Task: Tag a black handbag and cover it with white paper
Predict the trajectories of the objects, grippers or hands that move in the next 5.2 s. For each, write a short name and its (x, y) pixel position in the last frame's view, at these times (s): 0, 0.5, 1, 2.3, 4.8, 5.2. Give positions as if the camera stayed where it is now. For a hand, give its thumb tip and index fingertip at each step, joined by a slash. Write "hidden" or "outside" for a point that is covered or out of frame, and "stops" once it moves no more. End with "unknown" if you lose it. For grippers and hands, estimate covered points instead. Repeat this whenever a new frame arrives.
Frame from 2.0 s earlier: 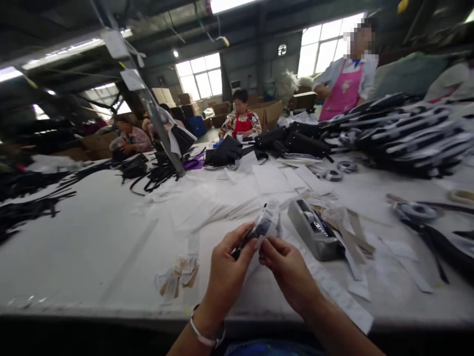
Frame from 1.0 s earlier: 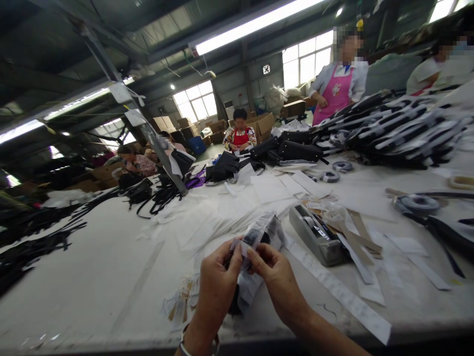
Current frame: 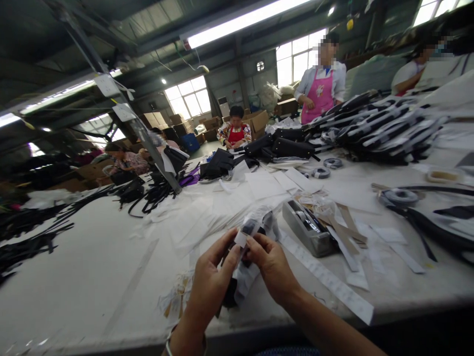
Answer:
black handbag with paper wrapping: (247, 257) (248, 254) (249, 250) (249, 246) (243, 262) (243, 262)
left hand: (239, 249)/(237, 231) (240, 243)/(234, 235) (242, 242)/(236, 235) (248, 246)/(244, 237) (183, 280)/(186, 279) (195, 277)/(191, 282)
right hand: (247, 238)/(240, 239) (285, 229)/(282, 223) (318, 220)/(314, 226) (252, 246)/(252, 253) (280, 286)/(278, 275) (273, 307)/(268, 298)

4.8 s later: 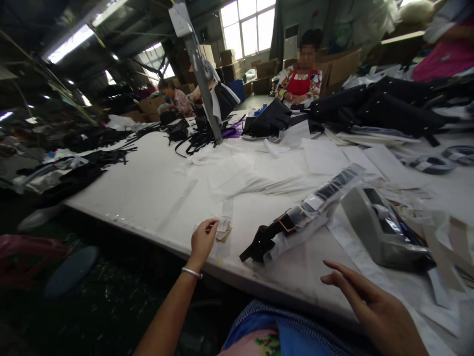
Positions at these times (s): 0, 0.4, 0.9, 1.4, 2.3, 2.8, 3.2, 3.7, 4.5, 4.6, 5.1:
black handbag with paper wrapping: (298, 223) (298, 223) (298, 223) (298, 223) (298, 223) (298, 223) (298, 223) (298, 223) (283, 244) stops
hang tag with string: (221, 227) (222, 230) (216, 214) (219, 210) (254, 245) (273, 239) (269, 238) (295, 285) (298, 252) (297, 249) hidden
left hand: (219, 223)/(220, 222) (226, 223)/(222, 225) (210, 201)/(211, 202) (210, 188)/(207, 186) (237, 198)/(238, 186) (232, 194)/(234, 178) (236, 191)/(235, 173) (303, 223)/(304, 197) (282, 230)/(282, 230) (283, 232)/(285, 230) (287, 241)/(284, 236)
right hand: (333, 277)/(327, 263) (317, 291)/(308, 278) (285, 273)/(275, 263) (238, 240)/(233, 222) (266, 229)/(264, 203) (286, 235)/(282, 200) (278, 239)/(274, 212) (266, 278)/(290, 219) (293, 249)/(287, 261) (289, 245)/(283, 256) (280, 243)/(274, 242)

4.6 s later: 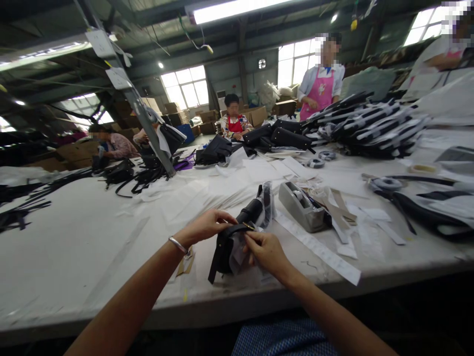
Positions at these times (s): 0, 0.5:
right hand: (242, 236)/(242, 249) (233, 234)/(229, 237)

